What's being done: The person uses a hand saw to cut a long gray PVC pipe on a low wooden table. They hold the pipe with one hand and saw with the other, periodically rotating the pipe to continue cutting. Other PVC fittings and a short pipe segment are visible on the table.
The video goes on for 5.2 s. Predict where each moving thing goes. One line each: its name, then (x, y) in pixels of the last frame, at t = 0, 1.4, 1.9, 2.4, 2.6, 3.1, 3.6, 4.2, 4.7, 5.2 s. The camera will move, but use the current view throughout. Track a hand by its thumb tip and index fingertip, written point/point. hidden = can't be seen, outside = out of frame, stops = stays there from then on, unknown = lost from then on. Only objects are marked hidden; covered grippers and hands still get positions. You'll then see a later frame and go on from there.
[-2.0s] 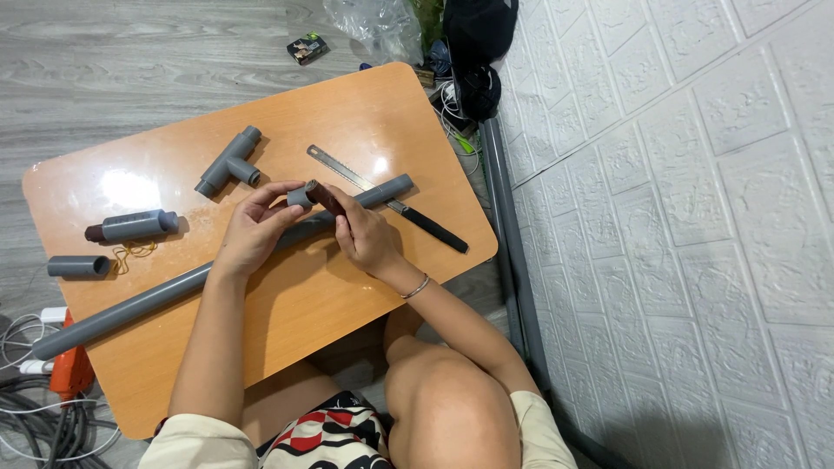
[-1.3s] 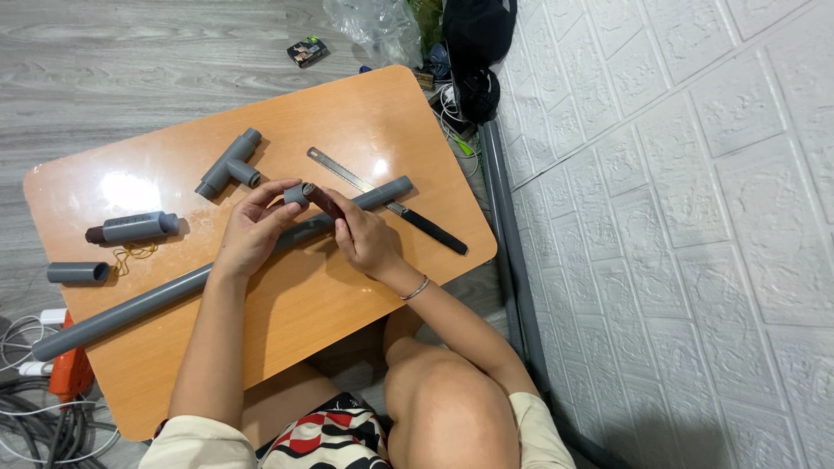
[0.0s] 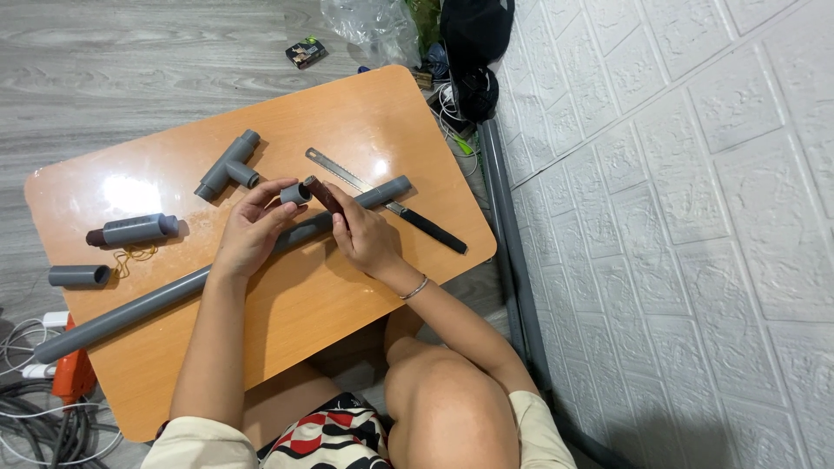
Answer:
long gray PVC pipe: (212, 274) (212, 274) (212, 274) (212, 274) (212, 274) (212, 274) (212, 274) (212, 274) (250, 264) (242, 267)
black-handled hand saw: (388, 203) (388, 203) (388, 203) (388, 203) (388, 203) (388, 203) (388, 203) (390, 203) (419, 201) (392, 189)
small gray PVC pipe ring: (296, 194) (277, 183) (289, 194) (302, 204) (299, 199) (269, 186) (261, 189) (253, 206) stops
dark brown sanding stick: (326, 197) (334, 190) (315, 218) (321, 204) (332, 195) (368, 205) (427, 160) (448, 153) stops
left hand: (294, 209)/(293, 182) (265, 193)/(271, 172) (282, 201)/(286, 179) (297, 215)/(300, 190) (291, 211)/(295, 186) (265, 200)/(262, 173) (268, 199)/(256, 184) (349, 228)/(339, 207) (339, 221)/(332, 202) (336, 220)/(329, 201)
right hand: (336, 215)/(326, 181) (344, 210)/(339, 174) (329, 231)/(315, 199) (334, 218)/(323, 183) (342, 214)/(334, 176) (366, 220)/(373, 184) (419, 171)/(437, 169) (431, 238)/(443, 218) (459, 252)/(458, 240) (425, 253)/(419, 225)

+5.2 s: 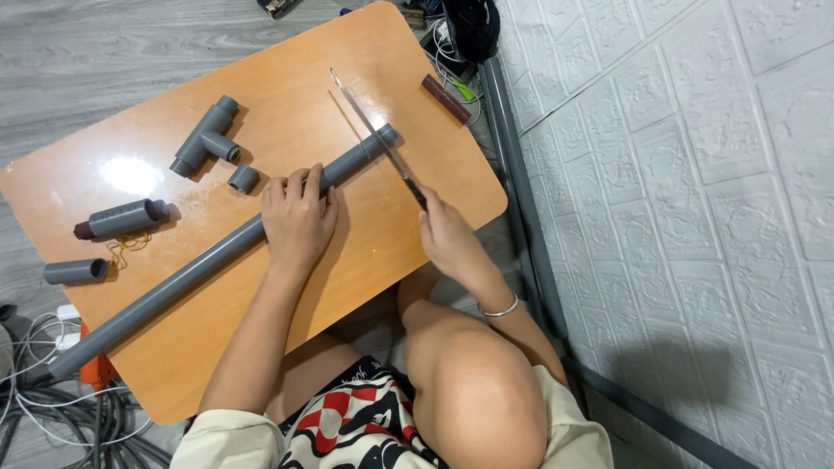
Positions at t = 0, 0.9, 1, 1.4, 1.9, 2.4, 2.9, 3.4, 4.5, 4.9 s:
long gray PVC pipe: (227, 249) (208, 254) (218, 263) (214, 288) (331, 297) (312, 297) (305, 305) (296, 304) (315, 308) (319, 305)
black-handled hand saw: (384, 146) (375, 169) (372, 166) (360, 163) (336, 200) (367, 211) (302, 203) (287, 201) (316, 217) (317, 209)
left hand: (329, 187)/(319, 167) (333, 179)/(321, 162) (335, 184)/(323, 166) (339, 204)/(315, 189) (357, 227)/(356, 245) (346, 207)/(334, 225) (354, 225)/(336, 244) (337, 220)/(317, 235) (360, 244)/(334, 256) (358, 230)/(340, 249)
right hand: (428, 213)/(419, 183) (407, 222)/(415, 242) (401, 216)/(413, 232) (393, 209)/(404, 224) (410, 233)/(405, 222) (428, 220)/(427, 227) (375, 225)/(381, 223) (363, 221)/(369, 216) (394, 234)/(376, 217) (390, 226)/(381, 216)

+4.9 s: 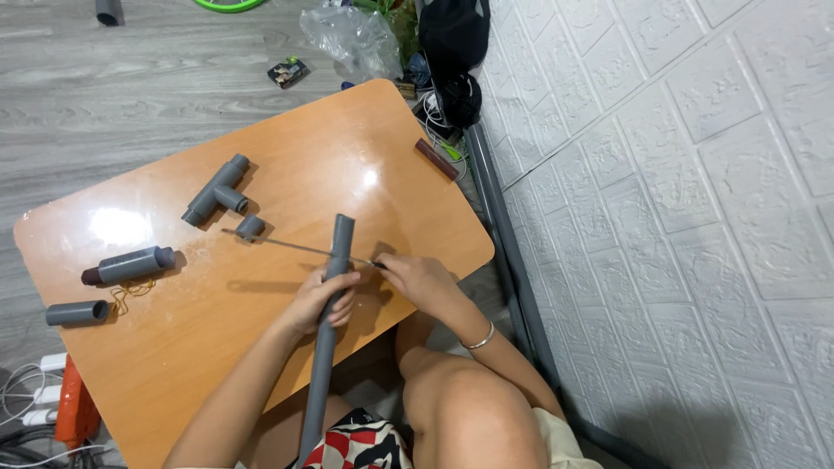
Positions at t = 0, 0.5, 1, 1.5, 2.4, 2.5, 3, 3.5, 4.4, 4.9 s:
black-handled hand saw: (321, 253) (352, 248) (354, 254) (364, 261) (347, 253) (361, 251) (355, 251) (339, 250) (366, 261) (344, 241)
left hand: (356, 273)/(339, 291) (350, 254)/(354, 265) (360, 264)/(355, 284) (355, 266)/(336, 294) (358, 276)/(350, 299) (346, 264)/(337, 284) (352, 274)/(337, 287) (363, 282)/(345, 295) (358, 286)/(342, 295) (364, 273)/(363, 276)
right hand: (386, 269)/(377, 260) (411, 268)/(408, 257) (416, 274)/(408, 263) (424, 282)/(415, 274) (407, 269)/(397, 266) (431, 266)/(416, 267) (416, 266)/(403, 262) (400, 269)/(388, 260) (427, 278)/(419, 288) (408, 269)/(400, 269)

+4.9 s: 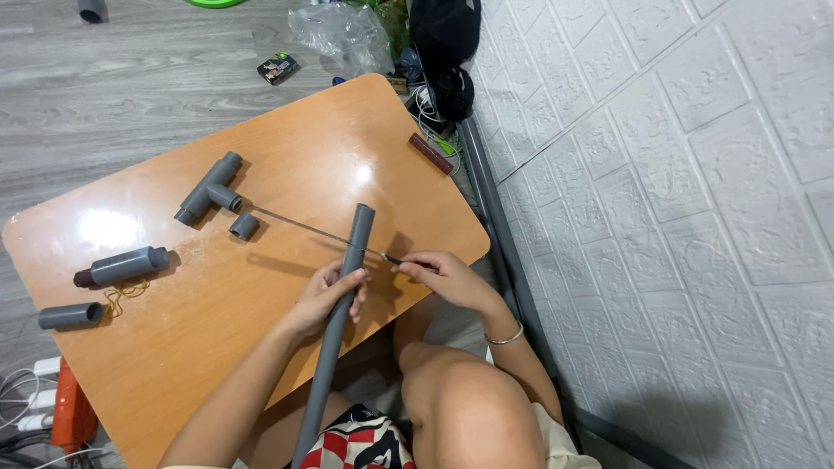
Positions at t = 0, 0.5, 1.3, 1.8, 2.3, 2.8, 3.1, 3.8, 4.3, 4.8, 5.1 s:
long gray PVC pipe: (332, 335) (327, 336) (332, 337) (311, 326) (296, 331) (286, 330) (304, 331) (298, 330) (291, 332) (297, 334) (311, 342)
black-handled hand saw: (341, 240) (348, 247) (329, 238) (351, 234) (354, 234) (364, 243) (354, 237) (356, 236) (391, 247) (378, 246) (344, 241)
left hand: (362, 271)/(360, 274) (364, 281)/(358, 287) (370, 276)/(362, 280) (336, 251)/(330, 259) (333, 254)/(325, 259) (331, 250)/(323, 257) (333, 251)/(326, 257) (328, 261)/(322, 267) (327, 257)/(320, 266) (334, 260)/(325, 268) (360, 277)/(350, 282)
right hand: (406, 266)/(398, 266) (410, 269)/(403, 272) (384, 265)/(382, 257) (406, 253)/(405, 245) (404, 253)/(405, 249) (411, 266)/(406, 260) (409, 238)/(412, 271) (413, 236)/(430, 274) (448, 242)/(457, 288) (435, 242)/(441, 284) (401, 245)/(415, 288)

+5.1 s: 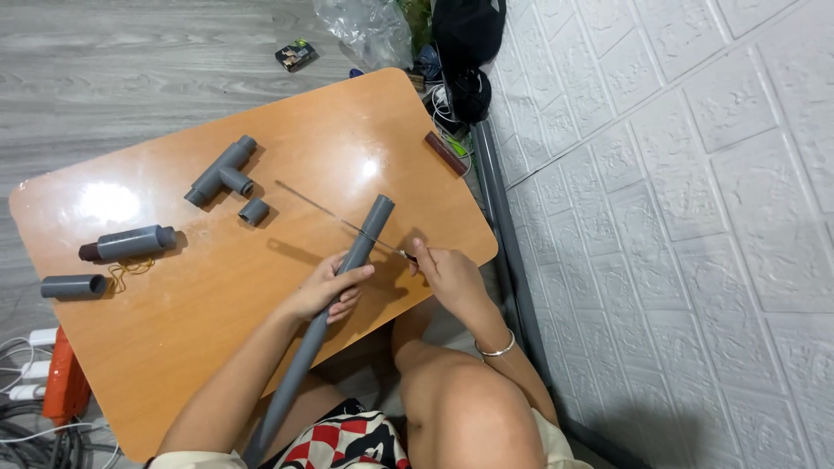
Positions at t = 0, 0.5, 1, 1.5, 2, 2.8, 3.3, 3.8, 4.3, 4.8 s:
long gray PVC pipe: (317, 330) (326, 325) (335, 323) (340, 334) (326, 322) (312, 323) (314, 330) (310, 330) (316, 327) (325, 335)
black-handled hand saw: (357, 229) (384, 239) (354, 233) (375, 246) (369, 230) (413, 246) (406, 256) (404, 255) (400, 254) (388, 257)
left hand: (370, 267)/(359, 271) (369, 265)/(361, 269) (373, 277)/(362, 269) (386, 289)/(379, 278) (368, 263)/(361, 254) (356, 261)/(357, 247) (365, 275)/(365, 264) (358, 277)/(361, 266) (361, 273)/(362, 264) (374, 288)/(372, 289)
right hand: (415, 237)/(425, 282) (442, 242)/(454, 286) (419, 231)/(432, 275) (433, 245)/(449, 288) (427, 238)/(429, 281) (485, 274)/(473, 271) (460, 293)/(452, 288) (471, 297)/(457, 285) (467, 289)/(456, 276) (458, 287)/(443, 270)

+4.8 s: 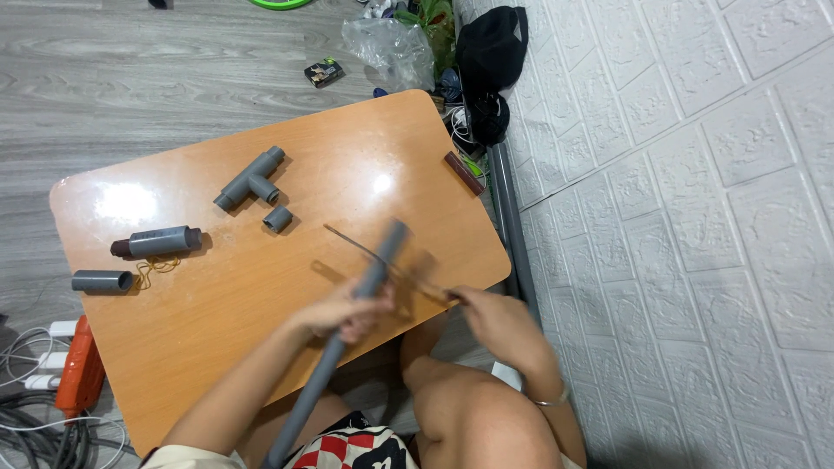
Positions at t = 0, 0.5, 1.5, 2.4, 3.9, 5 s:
long gray PVC pipe: (336, 345) (327, 333) (334, 332) (341, 327) (338, 341) (325, 352)
black-handled hand saw: (403, 272) (400, 253) (397, 253) (398, 265) (362, 249) (334, 271)
left hand: (387, 302)/(385, 303) (369, 279)/(371, 267) (372, 290)/(378, 270) (376, 295)/(365, 306) (379, 285)/(383, 274) (352, 299)/(339, 321)
right hand: (469, 307)/(455, 288) (461, 283)/(449, 274) (455, 282)/(450, 287) (463, 309)/(455, 284) (419, 266)/(427, 285) (397, 282)/(410, 299)

